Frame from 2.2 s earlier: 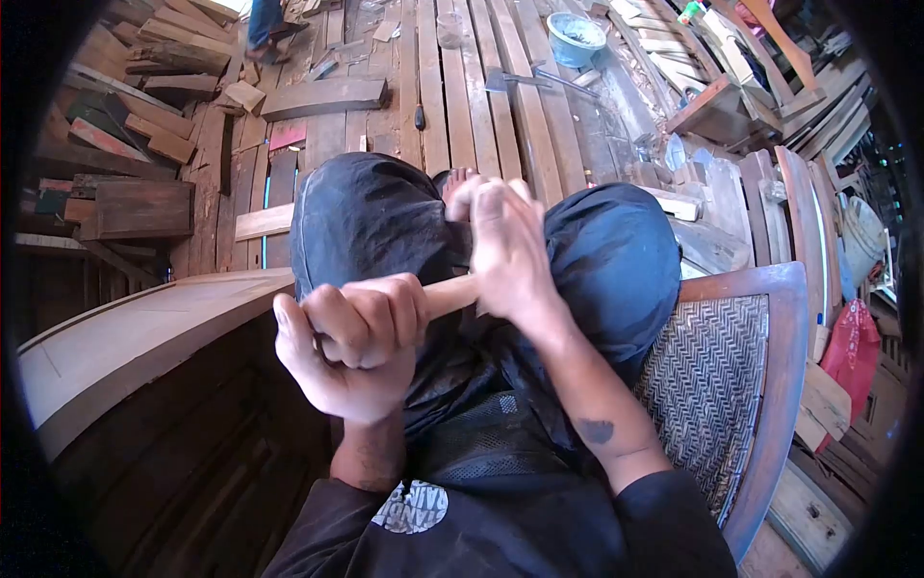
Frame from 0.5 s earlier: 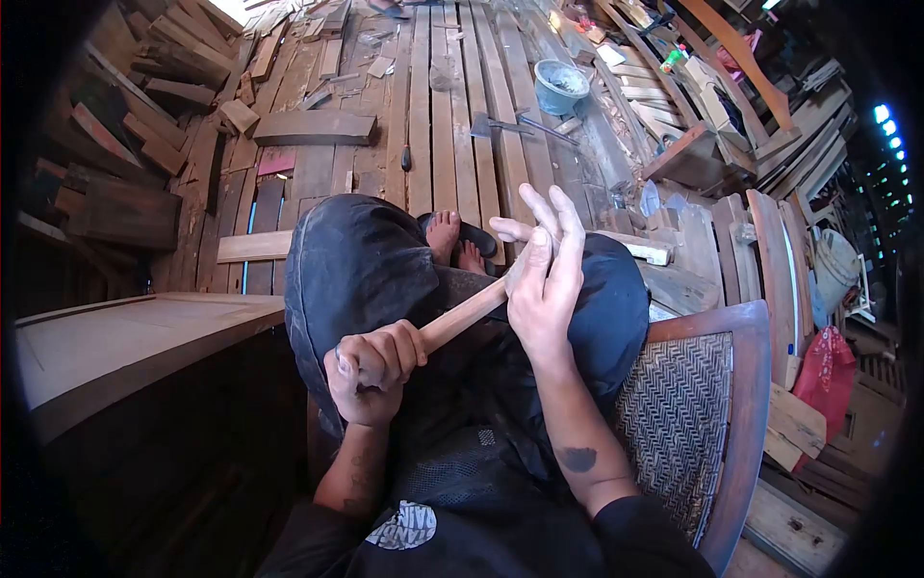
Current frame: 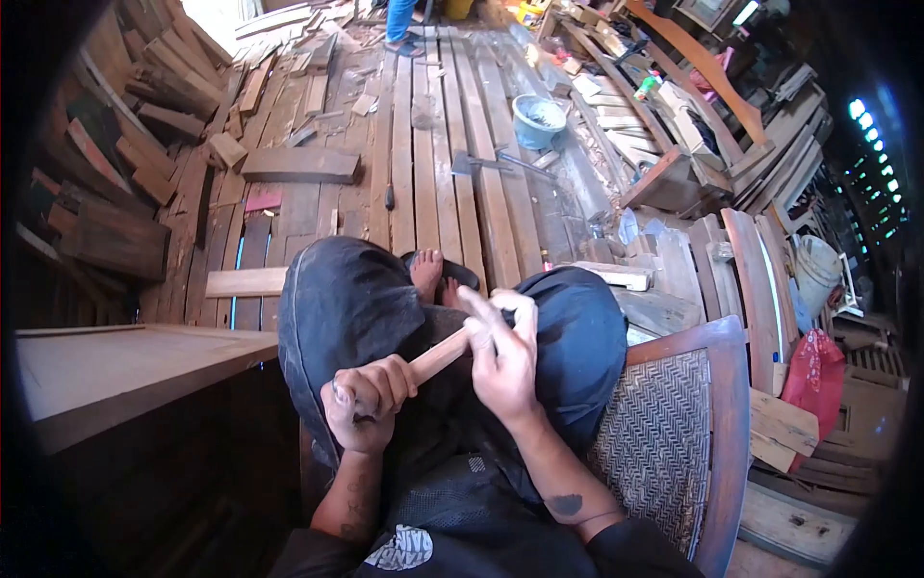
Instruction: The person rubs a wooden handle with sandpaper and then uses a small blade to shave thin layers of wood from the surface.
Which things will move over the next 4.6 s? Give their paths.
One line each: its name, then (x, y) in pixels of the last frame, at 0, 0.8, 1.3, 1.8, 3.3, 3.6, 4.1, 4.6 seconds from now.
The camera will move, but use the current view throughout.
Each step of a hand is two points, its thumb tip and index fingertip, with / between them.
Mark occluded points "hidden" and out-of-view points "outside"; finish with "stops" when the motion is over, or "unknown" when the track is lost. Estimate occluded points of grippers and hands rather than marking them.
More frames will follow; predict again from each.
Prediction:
wooden handle: (422, 367) (403, 332) (400, 318) (433, 334) (421, 331) stops
small piece of sandpaper: (484, 324) (464, 302) (447, 308) (452, 311) (449, 309) (462, 304) stops
left hand: (336, 386)/(368, 415) (280, 329)/(331, 373) (268, 325)/(328, 324) (325, 347)/(371, 347) (344, 317)/(370, 349) stops
right hand: (470, 323)/(469, 295) (469, 306)/(454, 282) (446, 311)/(432, 288) (460, 316)/(448, 297) (468, 308)/(450, 301) (470, 306)/(452, 298) (478, 296)/(463, 288) (478, 296)/(464, 284)

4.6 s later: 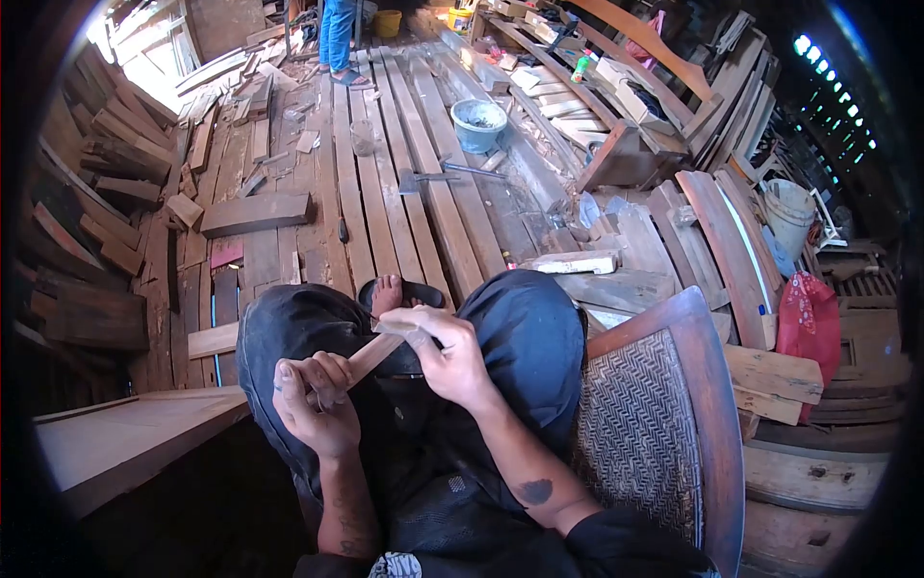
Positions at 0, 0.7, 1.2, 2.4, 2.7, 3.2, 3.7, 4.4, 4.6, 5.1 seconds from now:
small piece of sandpaper: (396, 327) (396, 327) (399, 316) (420, 289) (404, 315) (408, 308) (410, 312) (408, 334) (424, 313) (418, 316)
left hand: (281, 365)/(316, 389) (281, 364)/(314, 389) (285, 369)/(319, 393) (285, 375)/(318, 399) (283, 377)/(319, 395) (284, 396)/(325, 401) (289, 405)/(334, 410) (292, 405)/(340, 412) (296, 410)/(345, 415) (300, 419)/(348, 416)
right hand: (412, 321)/(394, 313) (403, 338)/(380, 327) (403, 328)/(386, 317) (445, 299)/(434, 289) (420, 322)/(404, 313) (427, 313)/(412, 303) (432, 308)/(418, 298) (424, 319)/(408, 324) (430, 312)/(416, 312) (428, 317)/(413, 311)

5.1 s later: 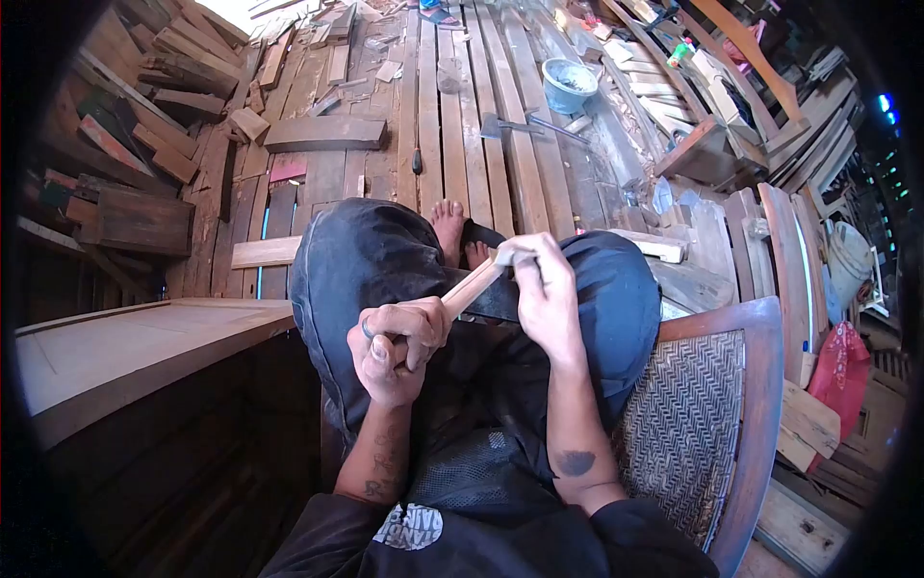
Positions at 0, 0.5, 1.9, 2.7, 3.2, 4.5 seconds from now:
small piece of sandpaper: (510, 256) (508, 257) (502, 282) (511, 276) (500, 282) (477, 289)
left hand: (374, 344)/(422, 349) (331, 338)/(388, 325) (357, 350)/(423, 360) (358, 355)/(422, 362) (349, 347)/(412, 359) (348, 344)/(410, 355)
right hand: (519, 259)/(505, 249) (512, 266)/(497, 257) (518, 295)/(487, 273) (513, 289)/(496, 265) (509, 296)/(488, 272) (496, 310)/(459, 287)

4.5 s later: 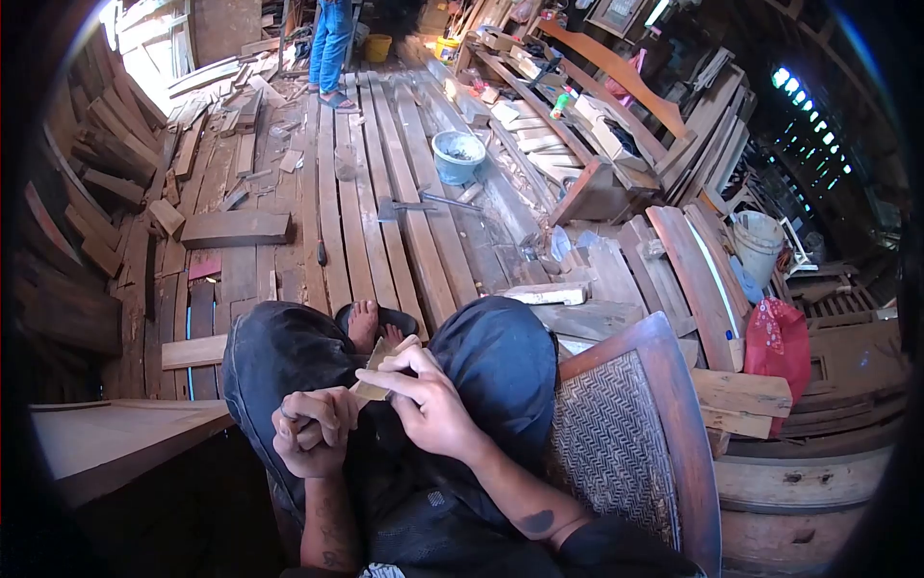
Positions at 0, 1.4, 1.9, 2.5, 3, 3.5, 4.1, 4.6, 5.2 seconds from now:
wooden handle: (357, 397) (349, 397) (344, 399) (339, 402) (337, 400) (335, 404) (338, 412) stops
small piece of sandpaper: (380, 370) (392, 358) (388, 362) (387, 366) (370, 376) (387, 369) (385, 384) (373, 405) (382, 397)
left hand: (280, 427)/(332, 431) (276, 425)/(331, 433) (270, 426)/(329, 435) (255, 407)/(321, 438) (249, 402)/(313, 432) (246, 409)/(299, 425) (238, 436)/(311, 438) (226, 448)/(316, 454) (214, 428)/(299, 449)
right hand: (400, 385)/(364, 371) (381, 381)/(379, 346) (379, 385)/(380, 341) (378, 385)/(379, 350) (364, 406)/(355, 367) (379, 384)/(377, 349) (380, 405)/(373, 368) (369, 434)/(355, 397) (377, 416)/(371, 378)

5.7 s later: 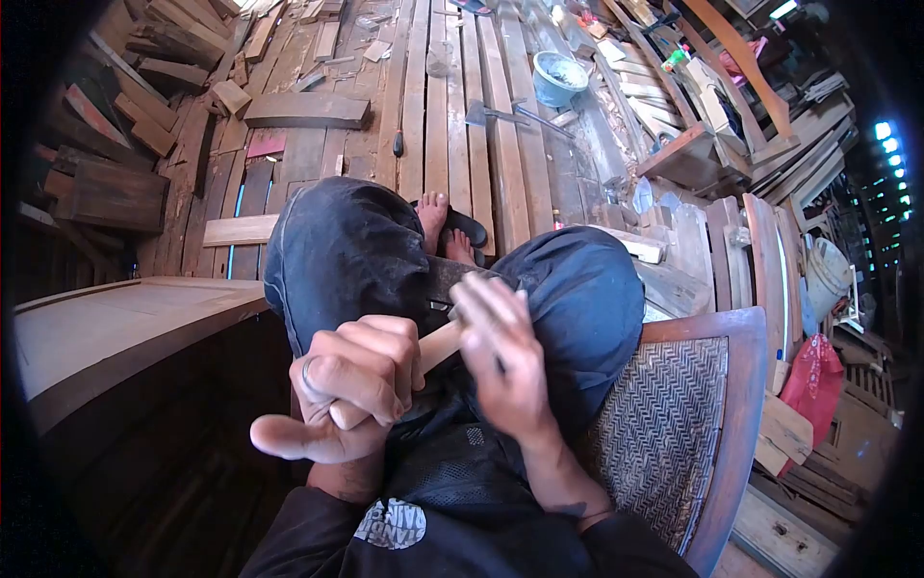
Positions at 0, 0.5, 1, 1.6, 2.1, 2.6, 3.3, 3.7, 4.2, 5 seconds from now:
wooden handle: (429, 351) (437, 354) (442, 342) (471, 360) (476, 355) (472, 365) (473, 352) (468, 348) (457, 353) (478, 373)
small piece of sandpaper: (476, 314) (463, 329) (463, 332) (473, 329) (488, 311) (470, 334) (476, 318) (475, 313) (463, 326) (478, 336)
left hand: (231, 448)/(390, 414) (280, 532)/(426, 450) (305, 509)/(443, 436) (305, 378)/(429, 369) (307, 390)/(421, 383) (301, 398)/(418, 406) (298, 385)/(418, 392) (289, 378)/(410, 392) (296, 395)/(417, 394) (353, 499)/(432, 458)
right hand: (468, 334)/(460, 292) (450, 365)/(442, 310) (452, 378)/(434, 321) (473, 359)/(459, 305) (474, 335)/(463, 287) (459, 373)/(447, 317) (467, 345)/(459, 290) (462, 336)/(457, 284) (461, 355)/(451, 300) (466, 369)/(454, 312)

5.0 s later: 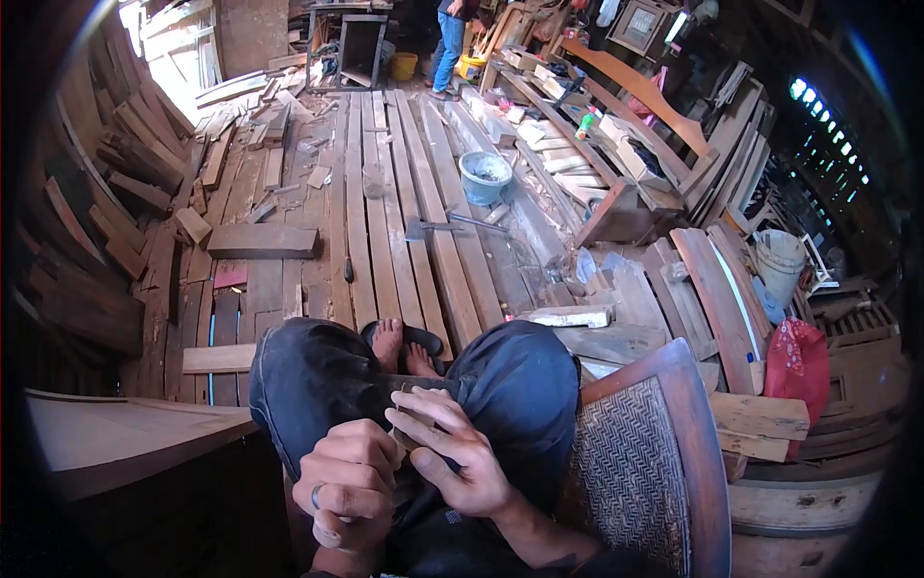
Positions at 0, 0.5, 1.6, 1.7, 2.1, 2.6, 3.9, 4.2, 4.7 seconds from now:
wooden handle: (396, 445) (401, 439) (408, 443) (410, 444) (413, 442) hidden (409, 431) (415, 428) (410, 445)
small piece of sandpaper: (414, 428) (417, 415) (414, 418) (416, 421) (418, 422) (416, 425) (414, 407) (418, 403) (409, 428)
left hand: (323, 518)/(383, 509) (345, 489)/(401, 484) (335, 476)/(407, 472) (332, 476)/(407, 473) (325, 468)/(408, 474) (341, 470)/(414, 472) (349, 468)/(407, 470) (354, 485)/(408, 481) (355, 489)/(399, 478)
right hand: (411, 453)/(393, 413) (414, 445)/(392, 407) (404, 461)/(394, 406) (404, 461)/(395, 404) (407, 453)/(396, 399) (418, 439)/(398, 396) (424, 422)/(402, 385) (426, 419)/(407, 386) (413, 447)/(392, 407)

